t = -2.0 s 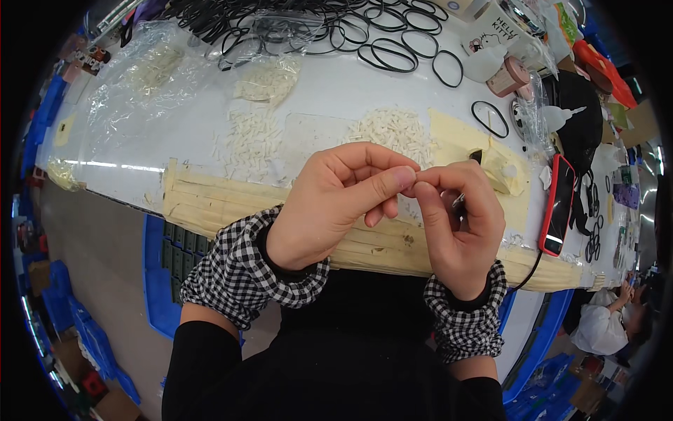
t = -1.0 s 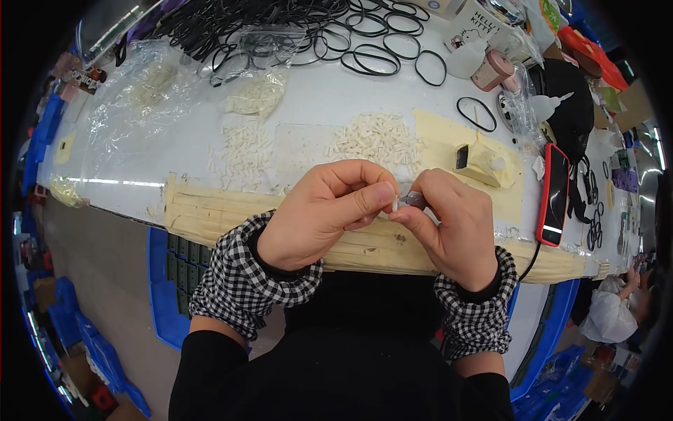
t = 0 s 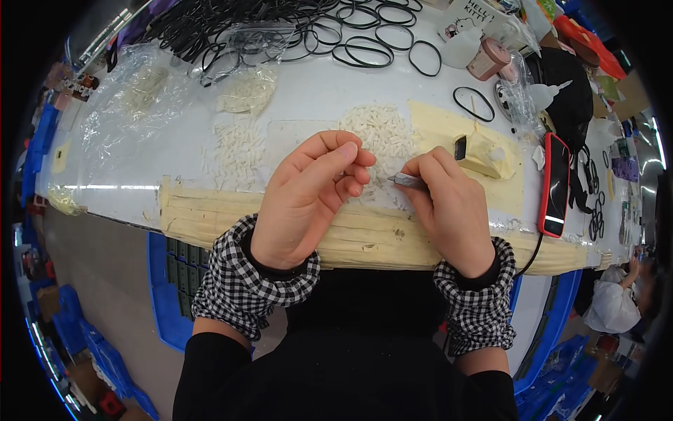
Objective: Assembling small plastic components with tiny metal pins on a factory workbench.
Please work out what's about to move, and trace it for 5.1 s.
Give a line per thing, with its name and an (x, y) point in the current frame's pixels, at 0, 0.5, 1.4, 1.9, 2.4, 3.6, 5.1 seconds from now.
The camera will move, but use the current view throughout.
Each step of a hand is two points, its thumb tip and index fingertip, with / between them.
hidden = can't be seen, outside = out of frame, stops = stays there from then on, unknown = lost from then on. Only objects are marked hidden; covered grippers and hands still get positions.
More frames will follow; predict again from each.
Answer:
small metal blade: (407, 181) (423, 187) (412, 192) (412, 203) (413, 205) (416, 190) (427, 196)
left hand: (342, 144)/(358, 143) (350, 148)/(364, 145) (379, 179)/(388, 191) (384, 189)/(391, 203) (386, 190)/(391, 206) (334, 145)/(346, 146) (368, 166)/(381, 173)
right hand: (411, 185)/(415, 175) (423, 194)/(428, 182) (383, 214)/(416, 197) (385, 220)/(420, 209) (387, 221)/(421, 210) (404, 195)/(418, 190) (395, 193)/(403, 179)

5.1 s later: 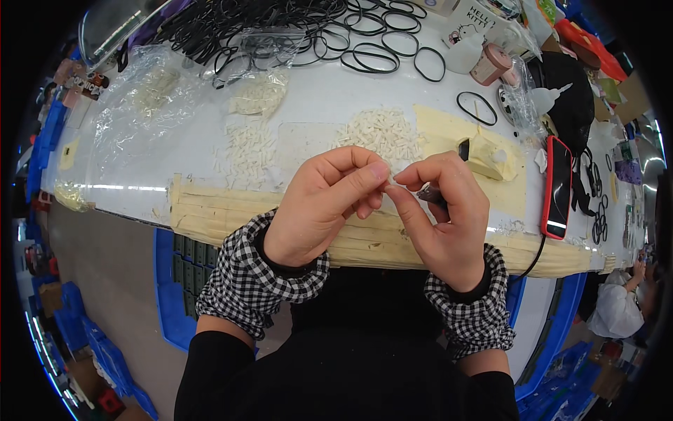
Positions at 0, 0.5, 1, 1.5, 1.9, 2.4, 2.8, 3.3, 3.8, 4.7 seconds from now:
small metal blade: (431, 196) (445, 199) (428, 218) (411, 188) (410, 189) (412, 191) (411, 190) (413, 192) (425, 186) (419, 207)
left hand: (376, 166)/(388, 173) (385, 174)/(394, 183) (378, 169)/(391, 179) (377, 170)/(389, 182) (378, 174)/(388, 188) (379, 175)/(389, 189) (379, 176)/(390, 190) (382, 177)/(389, 191) (343, 149)/(361, 151) (379, 168)/(394, 186)
right hand: (401, 193)/(409, 179) (415, 189)/(411, 171) (404, 194)/(402, 166) (381, 203)/(418, 193) (381, 202)/(418, 196) (383, 206)/(420, 199) (384, 206)/(424, 197) (385, 206)/(424, 203) (402, 197)/(423, 191) (403, 189)/(404, 176)

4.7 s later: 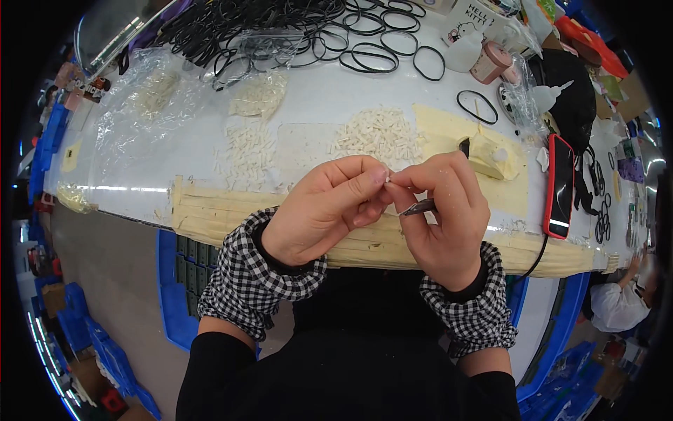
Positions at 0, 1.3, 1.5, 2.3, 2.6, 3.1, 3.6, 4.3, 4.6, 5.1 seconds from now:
small metal blade: (417, 207) (406, 195) (407, 191) (371, 197) (372, 194) (413, 187) (419, 239) (409, 191) (407, 192) (431, 176)
small white plastic piece: (388, 176) (387, 196) (388, 196) hidden hidden hidden hidden hidden hidden hidden
small white plastic piece: hidden hidden hidden hidden hidden hidden (394, 186) (388, 195) (388, 195) (351, 150)
handful of small white plastic pieces: hidden hidden hidden (326, 159) (322, 160) hidden hidden hidden hidden (338, 168)
left hand: (376, 168)/(392, 187) (380, 176)/(384, 186) (380, 176)/(384, 186) (314, 135)/(331, 129) (312, 131)/(329, 127) (363, 154)/(380, 157) (379, 174)/(386, 187) (379, 176)/(389, 186) (378, 174)/(384, 189) (337, 143)/(356, 146)
right hand: (401, 189)/(402, 176) (386, 207)/(420, 201) (384, 205)/(418, 199) (372, 209)/(387, 198) (373, 203)/(386, 192) (406, 184)/(411, 172) (403, 199)/(403, 194) (381, 203)/(421, 198) (383, 204)/(419, 202) (405, 183)/(425, 179)

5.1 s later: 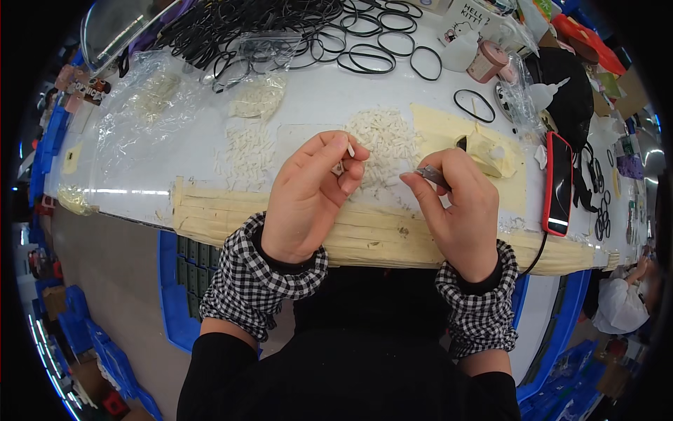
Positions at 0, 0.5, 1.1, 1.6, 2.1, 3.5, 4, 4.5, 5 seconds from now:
small metal blade: (429, 175) (401, 177) (419, 210) (432, 214) (424, 228) (403, 190) (385, 187) (396, 183) (445, 201)
small white plastic piece: hidden hidden (389, 179) (396, 184) (395, 191) (385, 187) hidden hidden hidden
handful of small white plastic pieces: (338, 167) hidden hidden hidden hidden hidden (326, 162) (326, 160) hidden
left hand: (336, 143)/(356, 145) (347, 142)/(366, 145) (375, 170)/(392, 183) (378, 177)/(387, 186) (379, 181)/(389, 190) (370, 174)/(378, 181) (311, 143)/(324, 137) (316, 140)/(328, 134) (381, 173)/(389, 180)
right hand: (404, 181)/(423, 178) (405, 187)/(409, 172) (408, 188)/(407, 178) (403, 188)/(412, 182) (400, 197)/(396, 170) (378, 202)/(414, 198) (383, 194)/(390, 184) (397, 191)/(404, 181) (403, 191)/(414, 182)

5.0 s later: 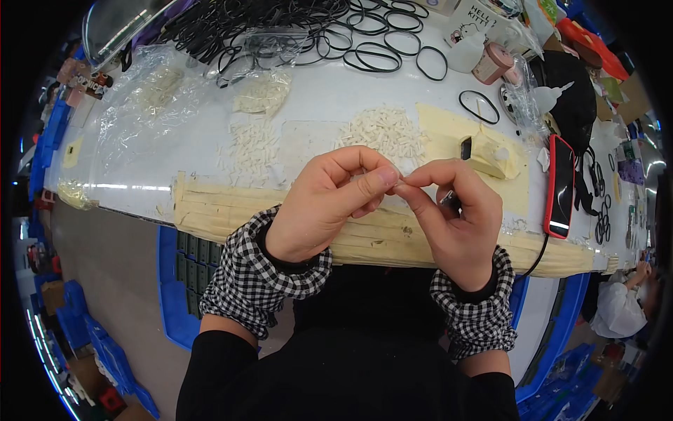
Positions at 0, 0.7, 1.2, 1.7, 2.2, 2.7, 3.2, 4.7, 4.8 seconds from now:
small metal blade: (450, 200) (437, 222) (456, 238) (452, 233) (425, 191) (416, 196) (445, 178) (438, 193) (439, 198)
small white plastic piece: (401, 181) (400, 186) (401, 190) (403, 194) (399, 197) (397, 198) (371, 159) hidden hidden
left hand: (386, 171)/(394, 178) (387, 174)/(391, 183) (392, 201)/(401, 199) (392, 187)/(396, 189) (387, 181)/(392, 193) (388, 182)/(390, 195) (355, 150)/(368, 156) (383, 171)/(396, 184) (382, 168)/(396, 181)
right hand: (408, 190)/(419, 181) (405, 193)/(414, 186) (408, 205)/(415, 189) (411, 201)/(416, 187) (390, 212)/(426, 194) (390, 208)/(429, 204) (414, 186)/(437, 182) (408, 182)/(405, 170) (410, 186)/(405, 168)

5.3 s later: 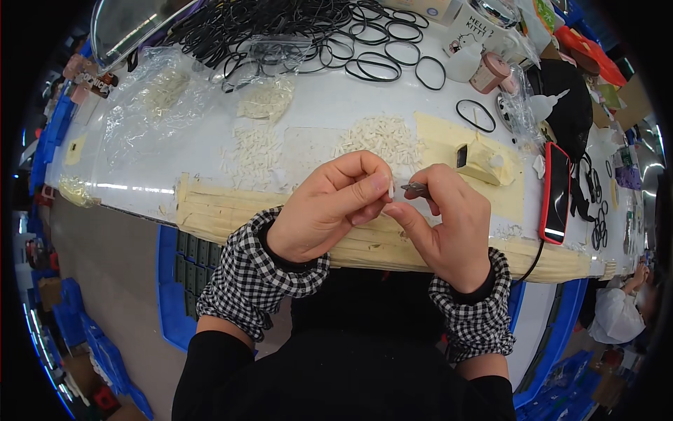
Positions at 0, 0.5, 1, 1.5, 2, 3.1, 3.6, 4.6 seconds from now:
small metal blade: (416, 189) (409, 197) (417, 187) (381, 189) (416, 203) (413, 223) (418, 196) (419, 198)
small white plastic piece: (391, 189) (390, 198) (352, 143) hidden hidden hidden hidden hidden
handful of small white plastic pieces: hidden hidden (349, 171) (333, 164) hidden hidden hidden hidden
left hand: (377, 174)/(385, 185) (380, 185)/(385, 194) (336, 142)/(355, 154) (323, 133)/(344, 142) (377, 173)/(395, 190) (381, 177)/(389, 187) (376, 174)/(385, 186) (378, 180)/(381, 195)
right hand: (385, 206)/(415, 194) (384, 210)/(418, 208) (399, 196)/(415, 192) (387, 196)/(395, 187) (400, 190)/(406, 179) (396, 198)/(395, 171) (384, 208)/(402, 181) (395, 210)/(426, 205)

